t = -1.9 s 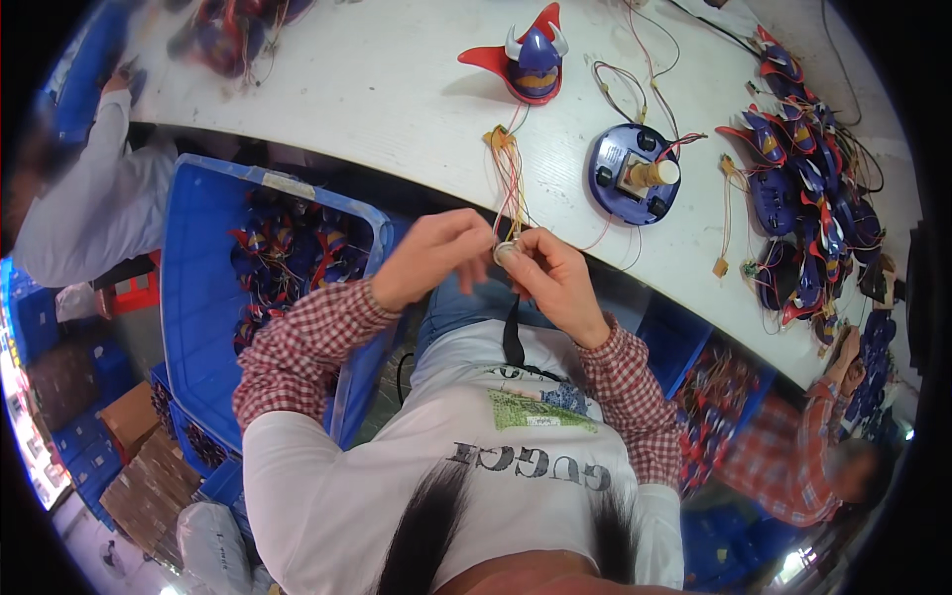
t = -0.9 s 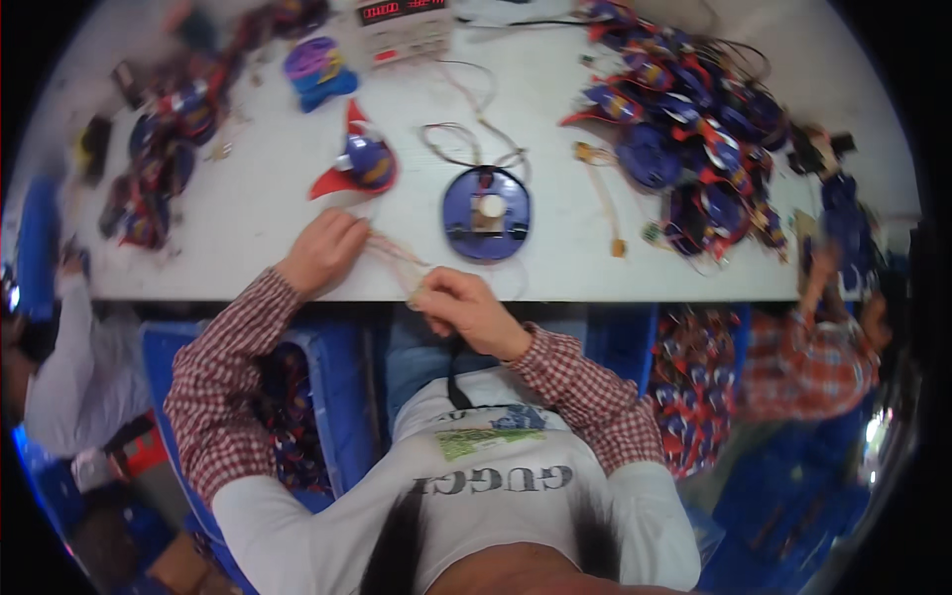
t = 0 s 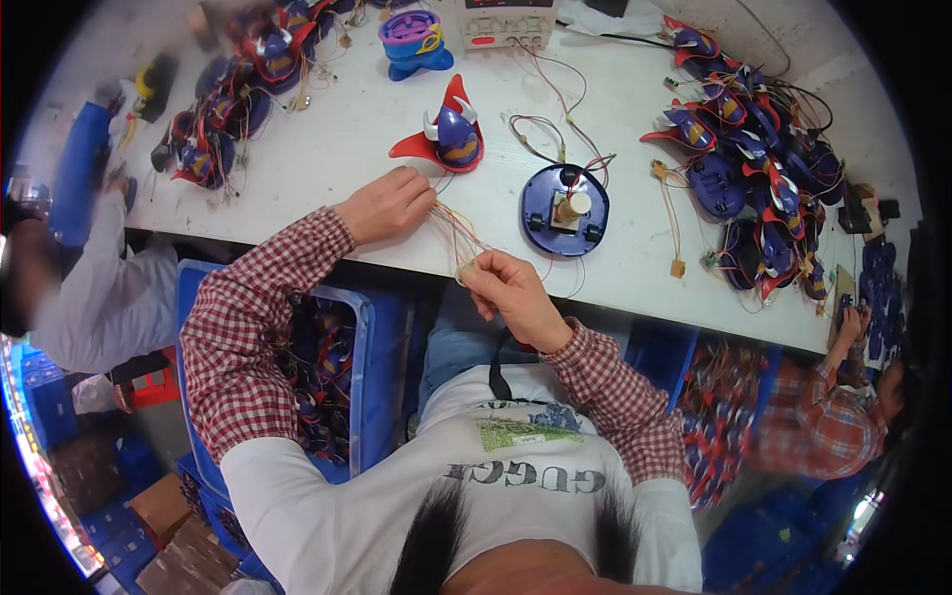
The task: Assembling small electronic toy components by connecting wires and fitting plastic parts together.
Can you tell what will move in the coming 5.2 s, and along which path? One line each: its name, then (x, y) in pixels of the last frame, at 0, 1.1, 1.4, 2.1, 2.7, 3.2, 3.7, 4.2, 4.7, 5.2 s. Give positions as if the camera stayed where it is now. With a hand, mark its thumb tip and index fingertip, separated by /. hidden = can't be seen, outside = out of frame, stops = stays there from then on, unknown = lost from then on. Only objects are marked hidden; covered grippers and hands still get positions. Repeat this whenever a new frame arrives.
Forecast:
wire harness with small speaker and circuit boards: (455, 235) (438, 248) (440, 253) (443, 253) (448, 251) (459, 271) (468, 275) (465, 273) stops
left hand: (424, 202)/(429, 195) (425, 283)/(434, 284) (430, 288)/(437, 286) (459, 308)/(449, 289) (454, 316)/(451, 291) (466, 317)/(463, 295) (463, 310)/(461, 287) (460, 306)/(461, 282) stops
right hand: (467, 276)/(468, 284) (476, 307)/(462, 281) (473, 313)/(460, 285) (474, 314)/(465, 301) (468, 309)/(464, 298) (422, 207)/(440, 185) (440, 196)/(446, 190) (436, 193)/(442, 189) (430, 191)/(439, 185) (420, 195)/(439, 182)

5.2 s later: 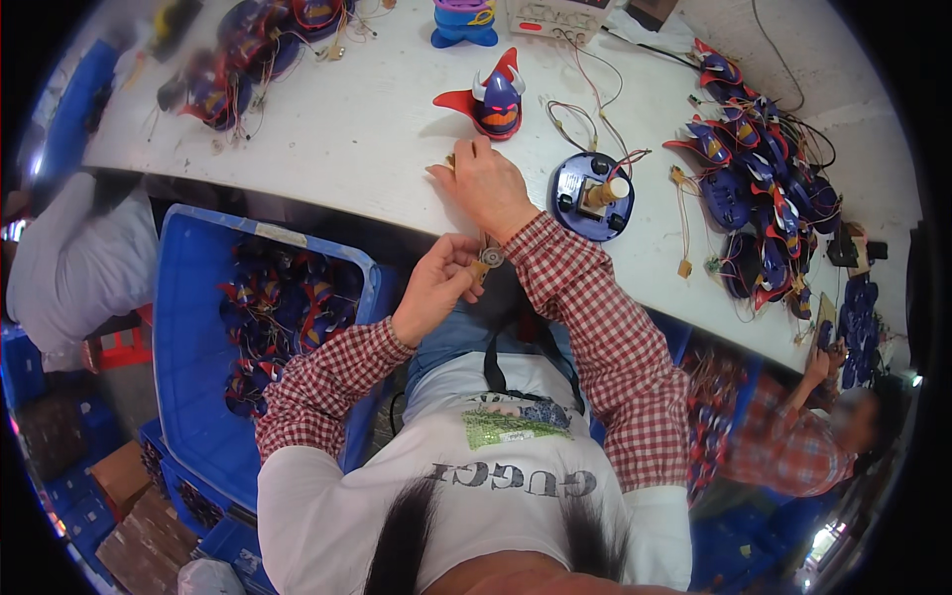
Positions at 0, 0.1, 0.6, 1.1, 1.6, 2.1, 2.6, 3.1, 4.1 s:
wire harness with small speaker and circuit boards: (486, 242) (485, 241) (478, 216) stops
left hand: (472, 277)/(480, 250) (472, 276)/(480, 249) (473, 274)/(479, 250) (474, 272)/(479, 249) (478, 275)/(479, 247) (488, 270)/(488, 245) (487, 270)/(486, 250) (487, 268)/(484, 252) (482, 256)/(492, 250)
right hand: (446, 163)/(466, 153) (449, 166)/(471, 154) (508, 275)/(508, 248) (499, 270)/(498, 248) (508, 250)/(509, 233) (495, 261)/(492, 245) (508, 277)/(504, 262) (510, 276)/(504, 261) (501, 204)/(500, 191)

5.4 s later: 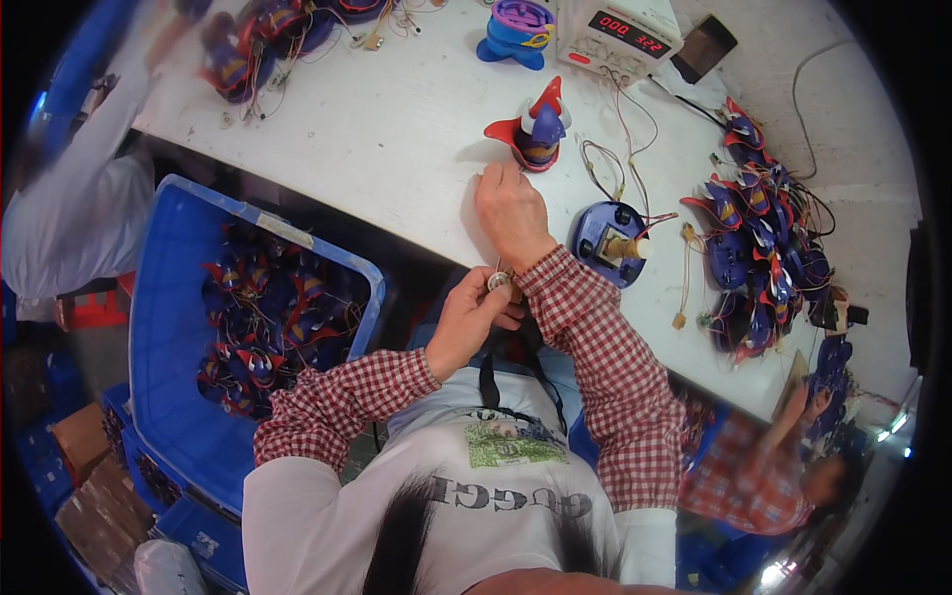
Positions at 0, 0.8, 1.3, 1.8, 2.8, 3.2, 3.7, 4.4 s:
wire harness with small speaker and circuit boards: (498, 269) (495, 265) (489, 234) stops
left hand: (510, 290)/(512, 284) (511, 287)/(506, 280) (501, 284)/(496, 279) (498, 285)/(490, 286) (495, 288)/(488, 281) unknown
right hand: (486, 177)/(494, 178) (469, 176)/(489, 173) (507, 230)/(523, 204) (607, 261)/(639, 241) (623, 271)/(650, 248) (615, 304)/(642, 281) (589, 311)/(600, 293) (519, 310)/(519, 293)

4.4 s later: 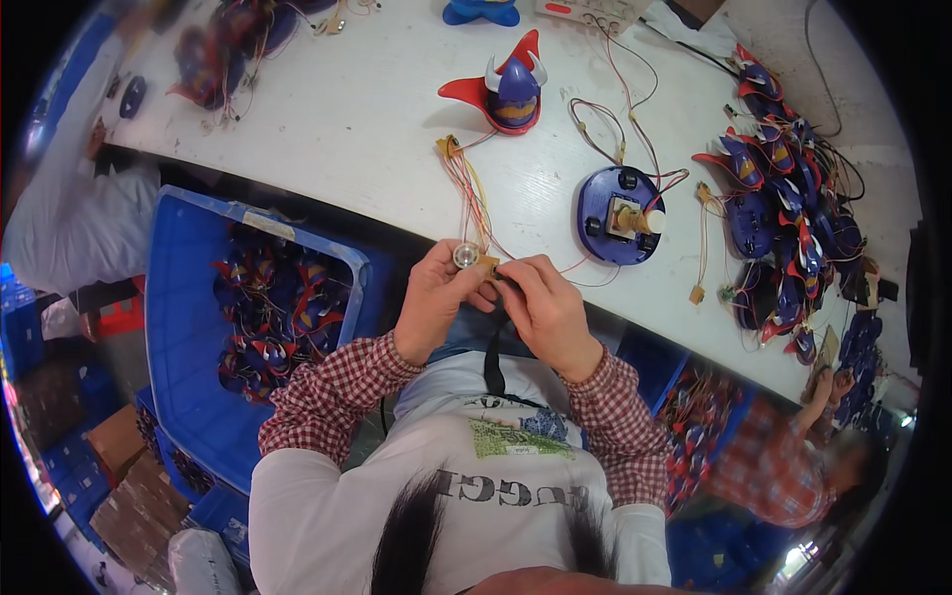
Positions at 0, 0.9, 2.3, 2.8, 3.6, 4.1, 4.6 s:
wired battery test plug with white-tipped handle: (635, 220) (635, 220) (635, 218) (631, 252) (634, 219) stops
right hand: (510, 289)/(507, 270) (501, 281)/(495, 267) (620, 225)/(645, 204) (613, 247)/(629, 230) (615, 218)/(629, 210) (542, 304)/(552, 279) (488, 278)/(489, 265)

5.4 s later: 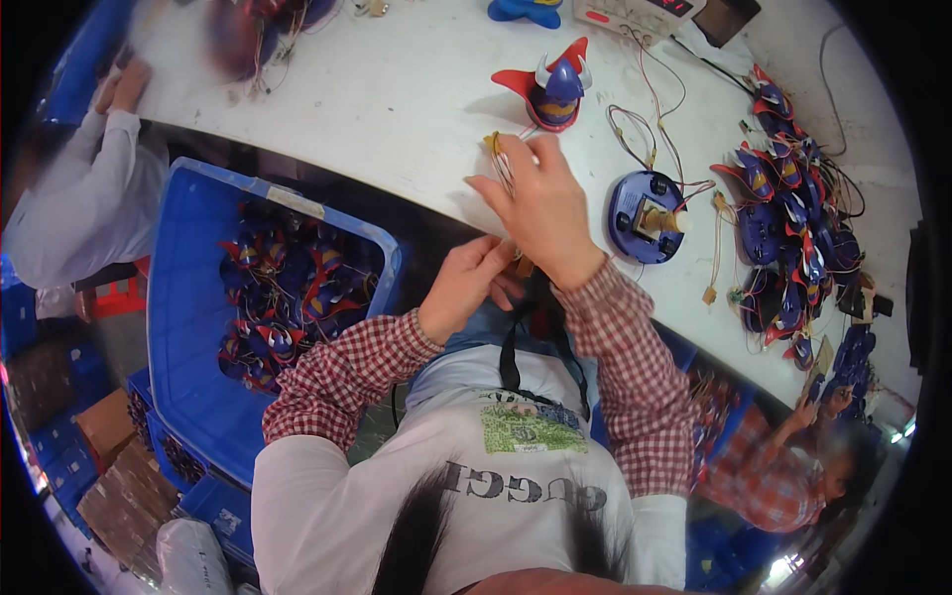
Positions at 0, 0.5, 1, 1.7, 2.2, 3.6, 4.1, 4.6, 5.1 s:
wire harness with small speaker and circuit boards: (506, 178) (524, 238) (524, 243) (522, 243) (522, 241) hidden hidden hidden (525, 234)
right hand: (497, 174)/(509, 151) (505, 139)/(519, 134) (506, 145)/(511, 139) (505, 149)/(517, 145) (502, 147)/(516, 144) unknown

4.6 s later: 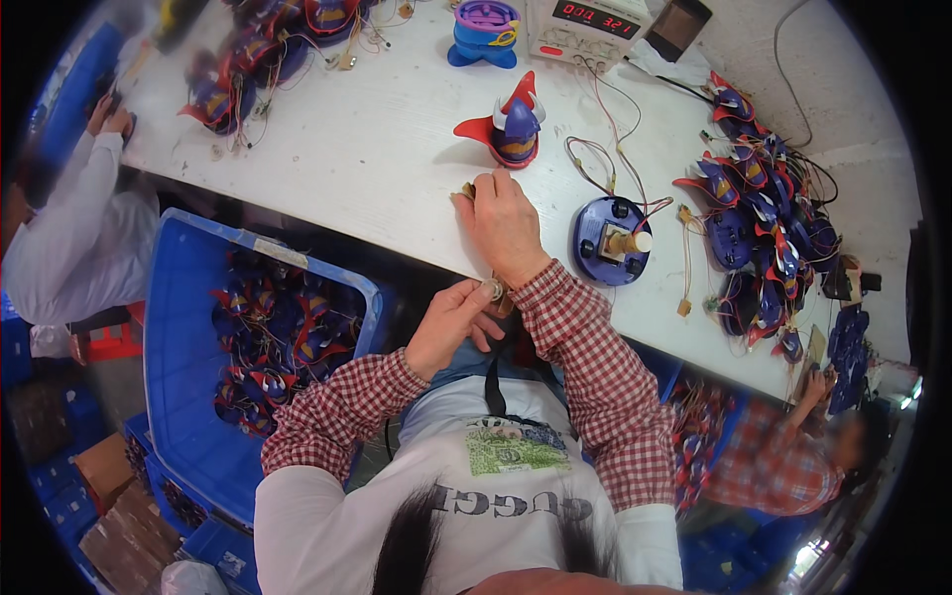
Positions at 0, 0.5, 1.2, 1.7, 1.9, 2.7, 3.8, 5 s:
purple horned toy head with red cape: (512, 132) (512, 132) (512, 132) (512, 132) (512, 132) (502, 101) (455, 148) hidden
round purple toy base: (611, 241) (611, 241) (611, 240) (622, 246) (622, 246) (622, 246) (478, 185) hidden
wired battery test plug with white-tipped handle: (625, 242) (625, 242) (623, 235) (692, 234) (684, 240) (690, 249) stops
wire harness with small speaker and circuit boards: hidden (492, 272) (510, 225) (510, 225) (510, 225) (533, 254) (427, 238) hidden

